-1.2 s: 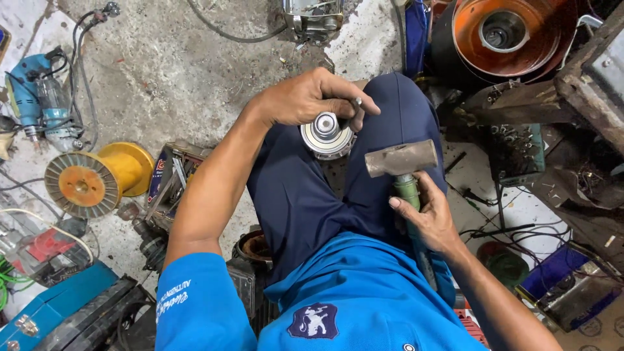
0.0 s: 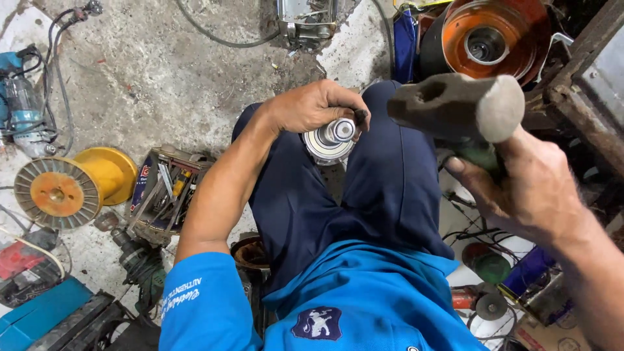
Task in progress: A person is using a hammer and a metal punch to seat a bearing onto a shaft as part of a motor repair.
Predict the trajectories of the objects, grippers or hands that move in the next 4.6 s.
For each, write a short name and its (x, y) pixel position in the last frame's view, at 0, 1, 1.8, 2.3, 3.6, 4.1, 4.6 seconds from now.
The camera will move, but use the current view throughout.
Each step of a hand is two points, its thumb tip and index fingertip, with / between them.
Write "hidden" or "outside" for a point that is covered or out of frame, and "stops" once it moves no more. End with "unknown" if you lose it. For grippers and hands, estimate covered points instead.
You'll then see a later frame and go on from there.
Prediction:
sledge hammer with green handle: (466, 132) (419, 126) (414, 111) (407, 121) (431, 183) stops
metal punch: (360, 116) (359, 124) (354, 112) (348, 122) (320, 126) (302, 136) (321, 136)
left hand: (352, 118)/(368, 122) (346, 122)/(368, 119) (351, 118)/(365, 121) (345, 119)/(359, 117) (351, 143)/(371, 98) (341, 140)/(343, 107) (359, 139)/(363, 96)
right hand: (456, 162)/(474, 118) (454, 174)/(457, 130) (427, 152)/(429, 99) (437, 168)/(440, 128) (426, 198)/(425, 180) (427, 194)/(421, 180) (425, 192)/(420, 177)

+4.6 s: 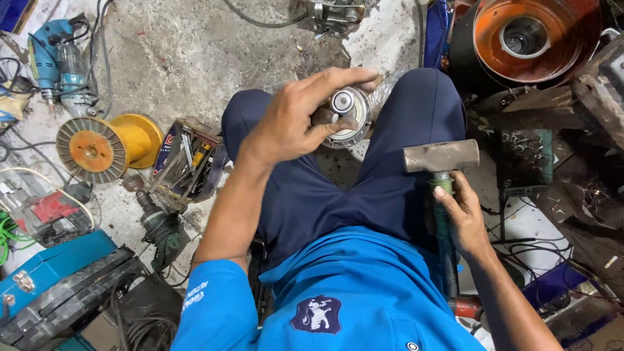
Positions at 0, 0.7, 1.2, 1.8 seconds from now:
metal punch: (323, 117) (289, 96) (332, 117) (340, 122)
motor rotor with shaft and bearing: (344, 115) (326, 98) (352, 105) (361, 110)
left hand: (361, 123)/(369, 78) (333, 76)/(312, 51) (386, 117)/(353, 93) (387, 125)/(357, 111)

